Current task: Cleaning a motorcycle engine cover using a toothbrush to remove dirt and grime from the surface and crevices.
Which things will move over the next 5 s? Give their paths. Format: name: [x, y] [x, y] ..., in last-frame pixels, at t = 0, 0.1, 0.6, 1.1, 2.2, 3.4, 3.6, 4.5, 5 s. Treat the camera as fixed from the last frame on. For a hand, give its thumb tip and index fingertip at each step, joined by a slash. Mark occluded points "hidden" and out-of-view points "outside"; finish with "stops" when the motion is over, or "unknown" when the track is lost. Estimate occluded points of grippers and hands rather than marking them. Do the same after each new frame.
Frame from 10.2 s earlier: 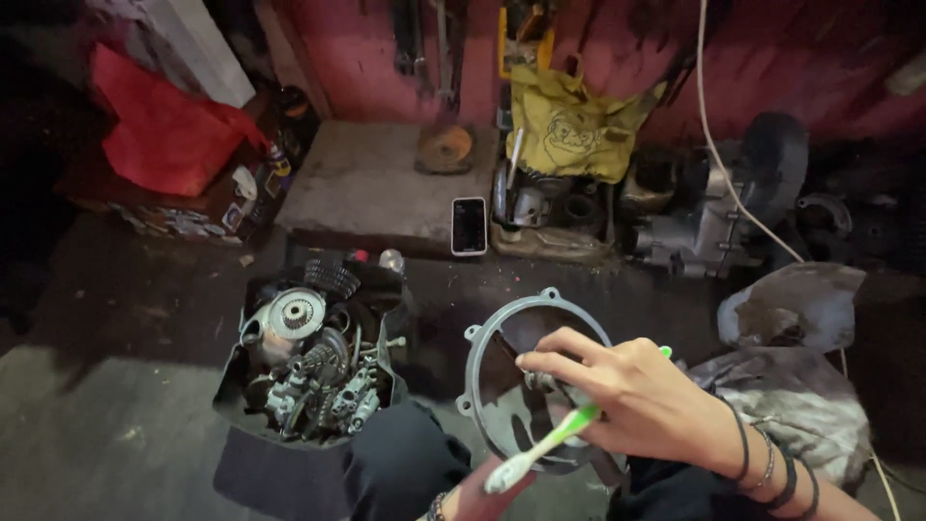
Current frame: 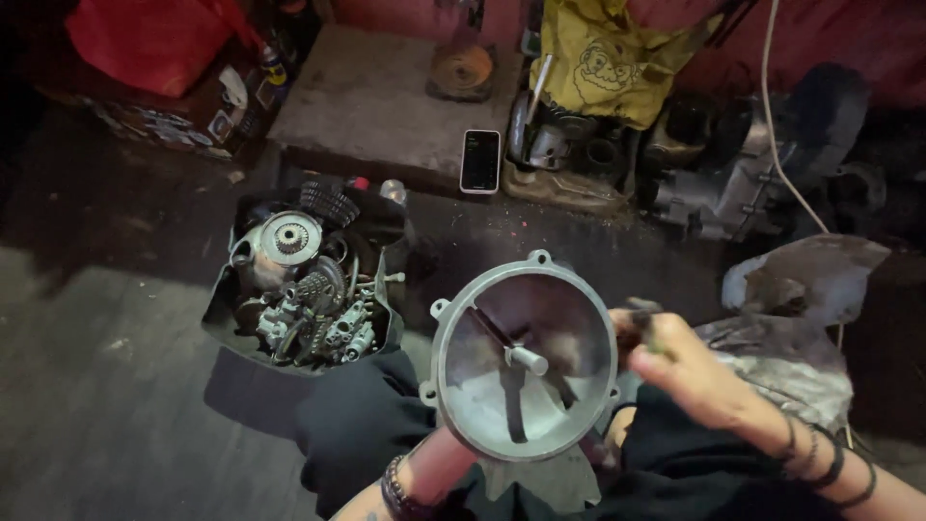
round silver engine cover: hidden [523, 366] [556, 367] [601, 278] [522, 346] [537, 335] [536, 318] [553, 260] [584, 276]
green and white toothbrush: [651, 336] [619, 344] [643, 333] [647, 291] [560, 366] [575, 359] [581, 325] [629, 259] [717, 252]
small dark metal shaft: hidden [522, 369] [584, 370] [498, 322] [491, 371] [470, 360] [500, 342] stops
small metal bushing: hidden [537, 368] [554, 367] hidden hidden hidden hidden [475, 385] [475, 385]
right hand: [627, 359]/[617, 368] [594, 376]/[605, 380] [618, 350]/[643, 374] [627, 311]/[631, 325] [546, 367]/[540, 380] [560, 359]/[555, 370] [566, 336]/[564, 349] [589, 295]/[586, 264] [707, 280]/[688, 273]

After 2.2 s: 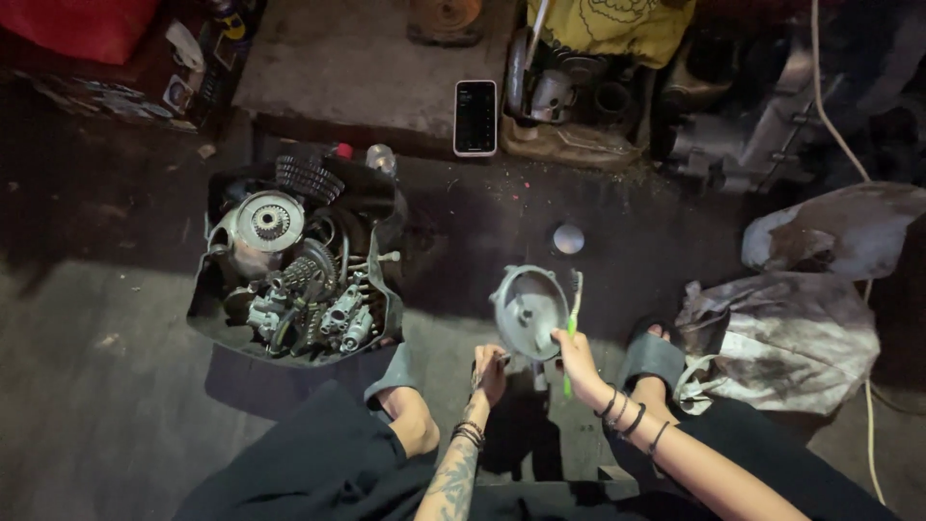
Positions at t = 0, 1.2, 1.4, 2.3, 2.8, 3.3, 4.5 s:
round silver engine cover: [531, 311] [547, 299] [545, 282] [567, 228] [613, 266] [594, 359] [595, 370]
green and white toothbrush: [572, 330] [588, 323] [594, 288] [657, 226] [782, 227] [742, 275] [743, 268]
small dark metal shaft: [501, 357] [477, 351] [515, 338] stops
left hand: [500, 361]/[501, 348] [487, 370]/[491, 347] [493, 329]/[494, 307] [534, 224]/[550, 196] [495, 333]/[524, 292] [516, 358]/[537, 329] [487, 355]/[520, 338]
right hand: [557, 332]/[551, 345] [572, 324]/[566, 335] [578, 301]/[576, 313] [610, 270]/[606, 233] [768, 264]/[741, 252] [730, 291]/[697, 272] [681, 302]/[713, 281]

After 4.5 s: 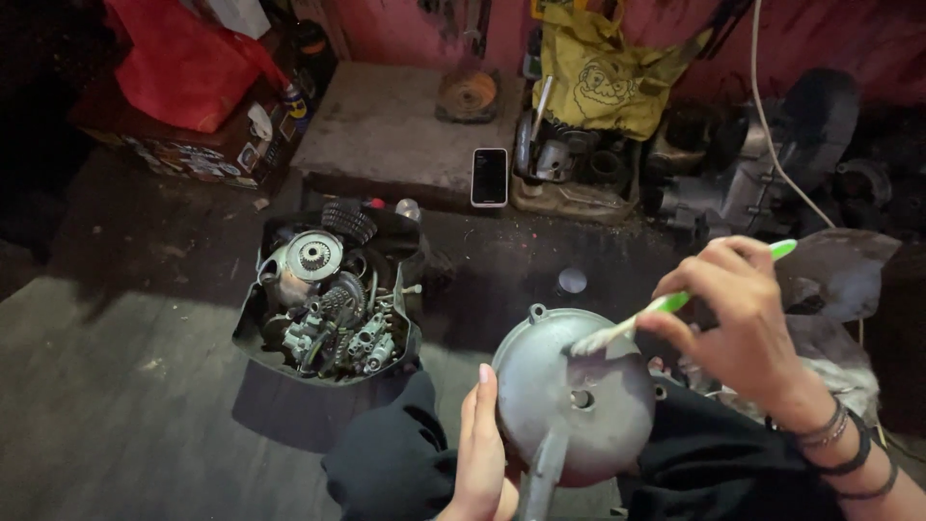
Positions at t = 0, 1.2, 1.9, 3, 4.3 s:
round silver engine cover: [573, 397] [594, 442] [591, 436] [675, 346] [565, 402]
green and white toothbrush: [677, 300] [684, 313] [648, 301] [796, 259] [661, 326]
left hand: [478, 377]/[510, 370] [531, 413]/[555, 448] [515, 396]/[557, 421] [454, 363]/[477, 374] [551, 428]/[537, 403]
right hand: [634, 328]/[655, 309] [633, 346]/[662, 322] [650, 308]/[614, 326] [775, 300]/[746, 285] [646, 338]/[651, 330]

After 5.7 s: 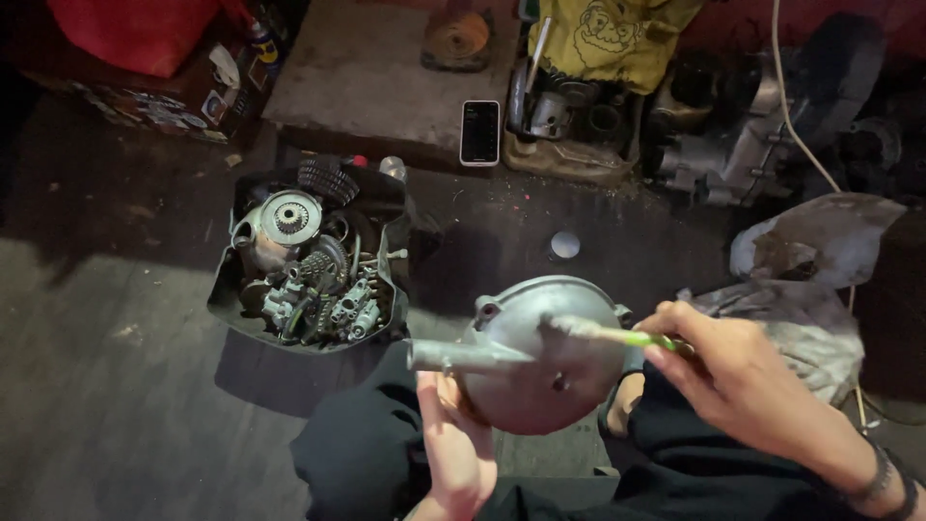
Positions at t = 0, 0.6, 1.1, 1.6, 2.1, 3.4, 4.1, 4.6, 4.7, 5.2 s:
round silver engine cover: [544, 356] [554, 372] [562, 374] [547, 360] [543, 367] [518, 367] [525, 374] [521, 371] [526, 377] [539, 371]
green and white toothbrush: [647, 340] [661, 358] [645, 383] [645, 341] [687, 305] [694, 330] [736, 314] [743, 295] [751, 303] [657, 349]
left hand: [421, 373]/[466, 337] [428, 383]/[519, 375] [464, 388]/[536, 390] [441, 371]/[509, 356] [435, 364]/[491, 357] [395, 383]/[432, 350] [406, 384]/[445, 353] [446, 437]/[448, 352] [437, 405]/[454, 352] [430, 392]/[458, 352]
right hand: [663, 353]/[656, 331] [670, 374]/[665, 352] [661, 392]/[655, 377] [654, 363]/[651, 345] [690, 335]/[678, 301] [711, 344]/[703, 314] [722, 318]/[719, 303] [733, 304]/[733, 279] [735, 312]/[746, 287] [651, 365]/[660, 346]

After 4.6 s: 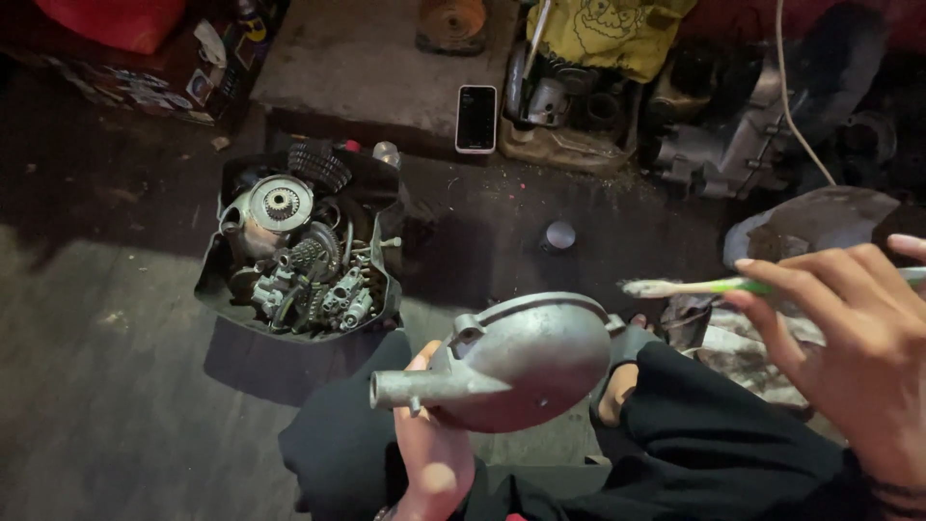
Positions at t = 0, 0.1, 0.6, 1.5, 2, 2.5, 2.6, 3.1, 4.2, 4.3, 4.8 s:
round silver engine cover: [524, 362] [528, 367] [540, 360] [551, 356] [555, 384] [512, 355] [516, 354] [484, 337] [508, 310] [506, 308] [544, 317]
green and white toothbrush: [755, 287] [764, 295] [664, 341] [660, 373] [672, 355] [695, 329] [697, 327] [677, 368] [686, 334] [726, 309] [754, 297]
left hand: [447, 431]/[448, 342] [437, 397]/[453, 341] [429, 381]/[457, 341] [431, 382]/[505, 386] [435, 410]/[505, 407] [406, 374]/[432, 349] [410, 372]/[439, 350] [390, 365]/[411, 340] [415, 352]/[441, 323] [409, 345]/[451, 324] [431, 349]/[479, 322]
right hand: [745, 296]/[747, 270] [747, 304]/[761, 279] [658, 358]/[668, 338] [642, 383]/[645, 359] [678, 363]/[681, 338] [700, 343]/[709, 323] [698, 341]/[710, 323] [680, 379]/[692, 370] [679, 356]/[676, 327] [707, 338]/[705, 308] [737, 314]/[746, 291]

